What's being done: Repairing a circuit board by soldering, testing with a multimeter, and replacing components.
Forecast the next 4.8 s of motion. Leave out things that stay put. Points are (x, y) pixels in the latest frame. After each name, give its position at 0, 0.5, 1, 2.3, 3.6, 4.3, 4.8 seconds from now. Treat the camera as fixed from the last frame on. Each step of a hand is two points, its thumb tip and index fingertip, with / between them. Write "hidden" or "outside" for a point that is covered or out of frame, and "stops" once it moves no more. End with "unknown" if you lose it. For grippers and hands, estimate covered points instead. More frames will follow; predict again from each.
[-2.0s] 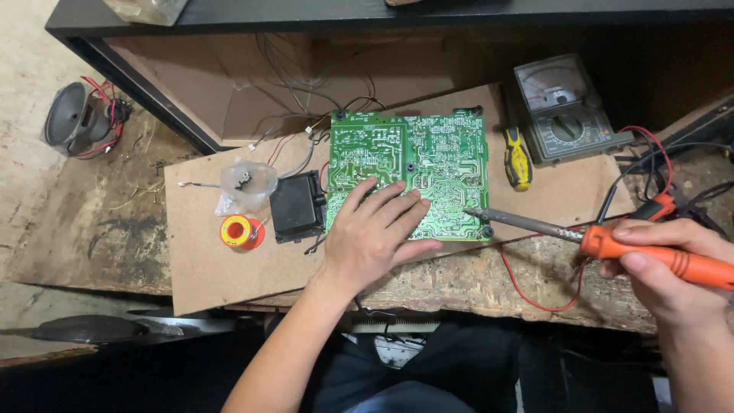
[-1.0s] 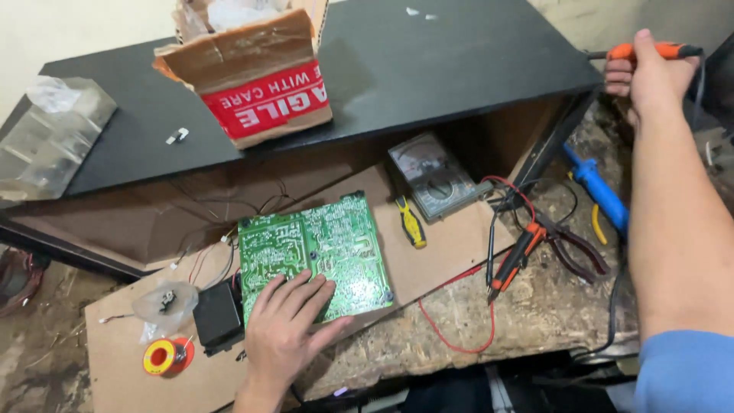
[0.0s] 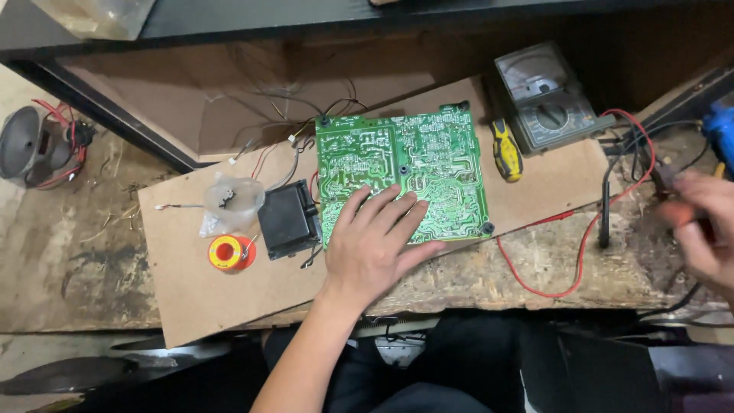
green circuit board: (401, 176) (401, 176) (401, 176) (401, 176) (401, 176) (396, 170) (457, 145)
orange and black utility knife: (677, 213) (615, 192) (609, 187) (623, 192) (629, 211) outside outside
long-nose pliers with dark red handles: (674, 191) (674, 191) (674, 191) (674, 191) (674, 191) (674, 191) (659, 198)
left hand: (448, 247)/(424, 209) (450, 250)/(426, 213) (450, 250)/(427, 215) (452, 252)/(428, 215) (452, 252)/(430, 217) (445, 224)/(464, 206) (477, 134)/(474, 125)
right hand: (677, 219)/(683, 193) (513, 225)/(492, 208) (525, 218)/(484, 203) (526, 215)/(486, 200) (496, 228)/(477, 201) (718, 175)/outside (640, 205)/(671, 204)

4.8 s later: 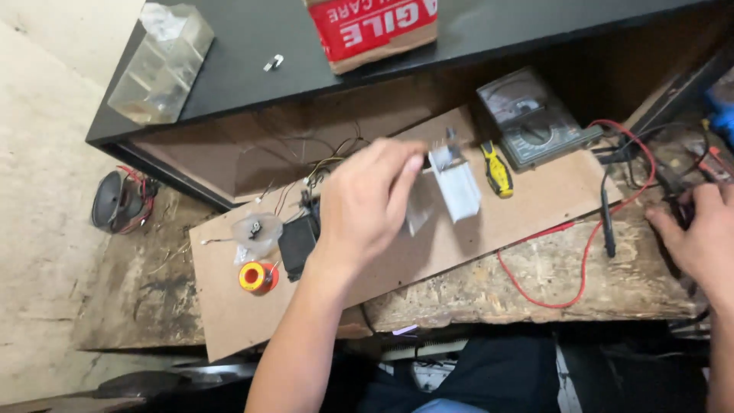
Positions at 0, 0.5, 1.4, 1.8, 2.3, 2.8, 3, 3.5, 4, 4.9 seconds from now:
green circuit board: (420, 170) (410, 134) (408, 139) (412, 140) (413, 142) (423, 151) (412, 136) (431, 198) (410, 195) (393, 183)
long-nose pliers with dark red handles: (679, 201) (620, 198) (456, 192) (458, 190) (457, 191) (466, 202) (492, 240) (577, 295) (587, 307) (532, 308)
tiny black electronic component: hidden hidden hidden hidden hidden hidden (461, 174) (554, 236) (565, 252) (507, 258)
left hand: (417, 163)/(421, 154) (405, 108)/(412, 106) (405, 120)/(412, 112) (408, 124)/(415, 116) (406, 125)/(415, 115) (421, 124)/(426, 116) (407, 120)/(415, 113) (484, 216)/(484, 193) (465, 232)/(469, 220) (483, 264)/(481, 240)

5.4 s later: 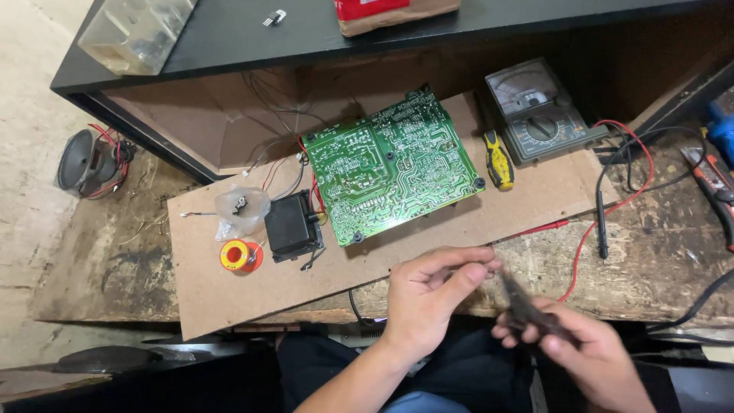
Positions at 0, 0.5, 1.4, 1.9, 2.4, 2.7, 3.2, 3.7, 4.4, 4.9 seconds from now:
long-nose pliers with dark red handles: (525, 309) (669, 202) (668, 197) (668, 197) (668, 197) (668, 197) (668, 197) (669, 204) (720, 217) (710, 233)
tiny black electronic component: (498, 266) (488, 291) (488, 301) (489, 295) hidden hidden hidden hidden hidden hidden
black multimeter probe: (602, 231) (602, 231) (610, 217) (612, 216) (646, 221) (715, 250) (568, 231) (653, 216) (697, 242) (579, 231)
left hand: (484, 271)/(490, 258) (486, 302)/(479, 276) (482, 304)/(475, 296) (482, 299)/(476, 289) (496, 283)/(488, 271) (471, 243)/(473, 228) (463, 241)/(469, 230) (466, 238)/(464, 221) stops
right hand: (548, 339)/(528, 339) (642, 227)/(687, 208) (608, 233)/(623, 223) (610, 234)/(625, 223) (645, 234)/(657, 225) (702, 257)/(719, 256) (563, 232)/(560, 224) (643, 226)/(653, 207) (683, 256)/(683, 234) (566, 227)/(579, 220)

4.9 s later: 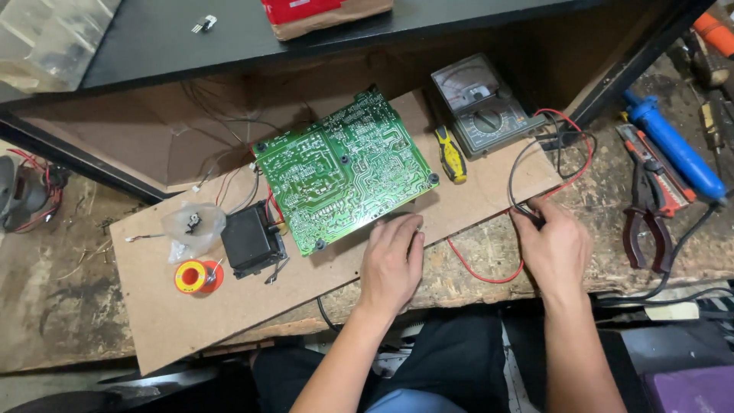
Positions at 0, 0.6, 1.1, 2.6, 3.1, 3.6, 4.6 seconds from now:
black multimeter probe: (529, 216) (503, 232) hidden hidden hidden (501, 228) (508, 217)
red multimeter probe: hidden hidden hidden (520, 248) (511, 278) (400, 309) (401, 245)
left hand: (423, 234)/(424, 221) (421, 235)/(419, 221) (423, 231)/(422, 224) (412, 229)/(416, 217) (513, 287)/(507, 282) (409, 275)/(413, 260) (421, 233)/(420, 221)
right hand: (517, 213)/(528, 205) (484, 237)/(494, 234) (486, 312)/(485, 300) (659, 327)/(662, 334) (663, 349)/(655, 334) (475, 228)/(467, 217) (529, 204)/(470, 203)

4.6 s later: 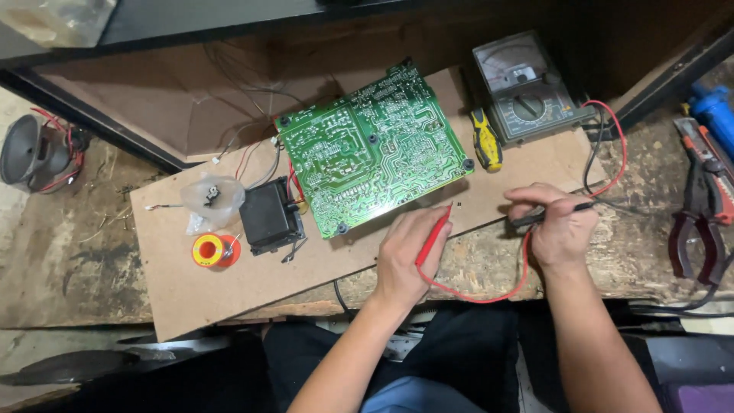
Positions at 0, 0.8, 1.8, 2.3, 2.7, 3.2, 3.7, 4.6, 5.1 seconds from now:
black multimeter probe: (548, 215) (508, 217) stops
right hand: (576, 202)/(506, 195) (473, 204)/(468, 203) stops

